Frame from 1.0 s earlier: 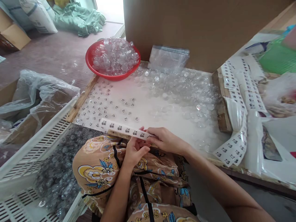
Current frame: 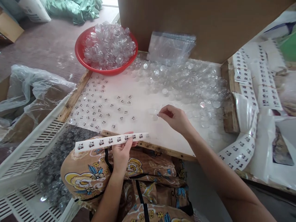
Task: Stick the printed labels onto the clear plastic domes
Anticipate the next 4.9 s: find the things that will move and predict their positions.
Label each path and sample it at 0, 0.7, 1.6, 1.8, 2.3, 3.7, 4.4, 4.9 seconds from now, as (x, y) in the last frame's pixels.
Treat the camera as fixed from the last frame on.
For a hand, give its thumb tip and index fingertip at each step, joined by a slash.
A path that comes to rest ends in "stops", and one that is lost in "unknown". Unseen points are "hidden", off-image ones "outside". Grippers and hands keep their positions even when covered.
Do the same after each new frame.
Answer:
small printed label: (158, 115) (153, 124) (158, 124) (157, 125) (145, 123) stops
clear plastic dome: (155, 118) (155, 118) (155, 118) (156, 126) (145, 123) stops
small printed label: (141, 136) (141, 136) (141, 136) (141, 137) (141, 136) (141, 136) (137, 137) (156, 120)
right hand: (159, 115)/(160, 116) (155, 122)/(153, 115) (158, 123)/(161, 125) (158, 124)/(160, 125) (150, 120)/(147, 114) (159, 124)/(157, 120) (143, 135)/(141, 135) (156, 120)/(157, 122)

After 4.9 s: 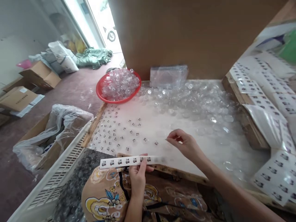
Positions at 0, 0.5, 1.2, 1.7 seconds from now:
small printed label: (166, 139) (170, 141) (171, 141) (170, 146)
right hand: (166, 140)/(168, 142) (170, 139)/(173, 141) (171, 138)/(174, 140) (170, 144)/(172, 145)

